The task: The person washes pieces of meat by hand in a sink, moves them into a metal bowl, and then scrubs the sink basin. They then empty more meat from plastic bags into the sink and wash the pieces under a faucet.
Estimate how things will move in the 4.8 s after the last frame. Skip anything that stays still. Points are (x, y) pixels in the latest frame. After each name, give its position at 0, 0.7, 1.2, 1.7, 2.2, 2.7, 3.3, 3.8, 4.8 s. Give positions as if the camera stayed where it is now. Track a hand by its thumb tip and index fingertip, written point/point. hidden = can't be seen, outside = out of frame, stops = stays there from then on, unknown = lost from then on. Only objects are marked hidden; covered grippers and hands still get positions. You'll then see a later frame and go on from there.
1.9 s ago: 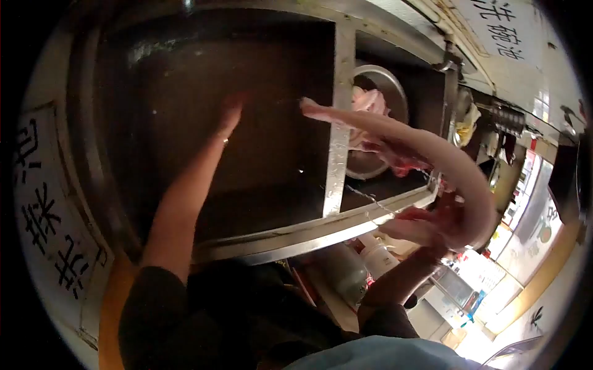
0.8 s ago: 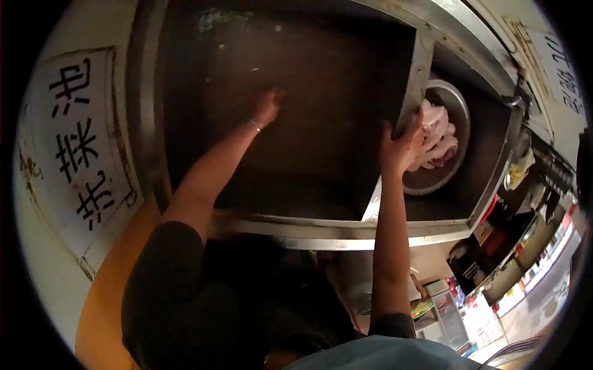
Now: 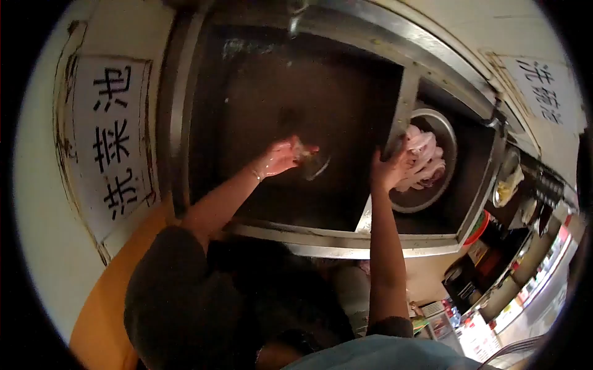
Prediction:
round dark sink stopper: (314, 165) (271, 173) (227, 209) (228, 209) (220, 203) stops
left hand: (295, 140)/(295, 149) (274, 168)/(270, 153) (236, 212)/(225, 202) (232, 210)/(223, 202) (226, 208)/(217, 201) (222, 208)/(212, 201) stops
right hand: (381, 149)/(410, 137) (393, 132)/(424, 126) (435, 72)/(455, 81) (296, 100)/(298, 77) (283, 138)/(282, 128) (328, 77)/(338, 62) (292, 148)/(292, 140) (285, 133)/(287, 121) (296, 156)/(299, 151)

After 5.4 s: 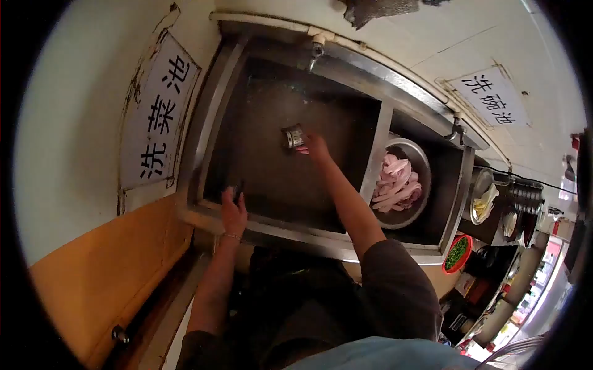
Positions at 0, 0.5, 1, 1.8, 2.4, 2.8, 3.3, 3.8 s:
round dark sink stopper: (237, 191) (240, 194) (253, 194) hidden hidden hidden hidden hidden
metal drain strainer basket: (294, 137) (393, 109) stops
left hand: (241, 194)/(232, 187) (242, 197)/(235, 188) (248, 201)/(243, 193) (246, 205)/(233, 193) (240, 205)/(233, 195) (201, 199)/(198, 191) (198, 203)/(196, 192) (198, 198)/(199, 189)
right hand: (303, 137)/(303, 134) (395, 120)/(398, 117) (260, 200)/(256, 188) unknown

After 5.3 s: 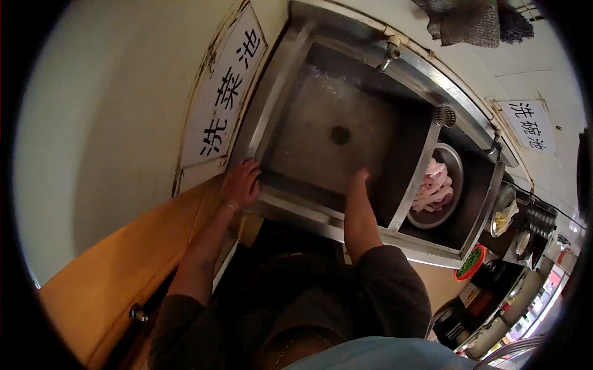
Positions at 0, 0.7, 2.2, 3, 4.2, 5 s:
right hand: (348, 162)/(356, 163) (381, 141)/(375, 132) (400, 144)/(397, 135) (383, 78)/(391, 70) (336, 109)/(329, 106) (364, 131)/(358, 126)

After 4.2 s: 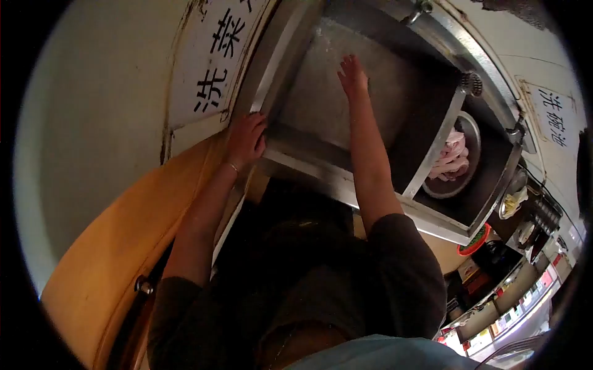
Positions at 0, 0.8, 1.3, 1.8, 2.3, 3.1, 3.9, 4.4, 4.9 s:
right hand: (354, 61)/(346, 57) (384, 87)/(377, 81) (383, 124)/(386, 126) (384, 99)/(388, 96) (367, 84)/(368, 80) (324, 115)/(322, 111) (333, 79)/(335, 63) (324, 41)/(324, 28) (394, 87)/(405, 79)

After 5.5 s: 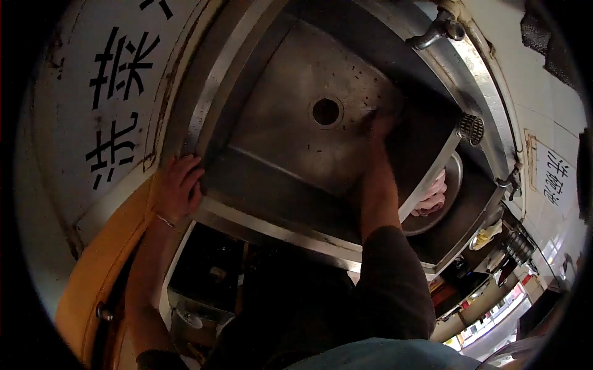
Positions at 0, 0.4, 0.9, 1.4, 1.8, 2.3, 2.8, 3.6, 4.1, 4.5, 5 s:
left hand: (195, 183)/(200, 171) (194, 183)/(200, 171) (196, 183)/(201, 170) (195, 182)/(201, 170) (194, 183)/(199, 171) (193, 182)/(197, 171) (193, 183)/(199, 171) (195, 191)/(196, 178) (189, 195)/(191, 185) (192, 200)/(193, 188) (194, 199)/(197, 188)
right hand: (379, 106)/(391, 103) (330, 87)/(342, 76) (345, 110)/(360, 104) (345, 126)/(362, 120) (353, 78)/(369, 75) (316, 117)/(317, 103) (307, 80)/(313, 66) (315, 120)/(317, 113) (413, 91)/(412, 82) (320, 189)/(322, 182) (477, 150)/(491, 148)

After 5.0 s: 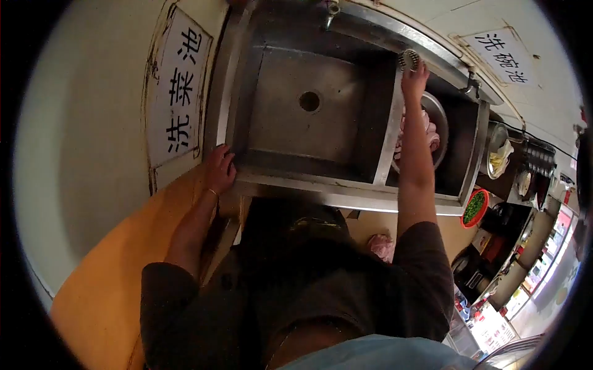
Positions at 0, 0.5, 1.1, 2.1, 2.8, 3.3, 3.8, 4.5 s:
metal drain strainer basket: (409, 61) (380, 61) (310, 102) (311, 104) (311, 104) (311, 104) (311, 104) hidden
left hand: (230, 165)/(231, 156) (229, 163)/(230, 154) (229, 161)/(230, 153) (235, 170)/(237, 161) (270, 161)/(268, 151) (388, 221)/(388, 215) (439, 240)/(440, 238) (412, 260)/(411, 259)
right hand: (406, 67)/(416, 61) (378, 73)/(378, 70) (311, 116)/(312, 111) (334, 147)/(338, 141) (384, 271)/(384, 268) (348, 305)/(346, 305) (372, 303)/(370, 302) (400, 278)/(398, 277)

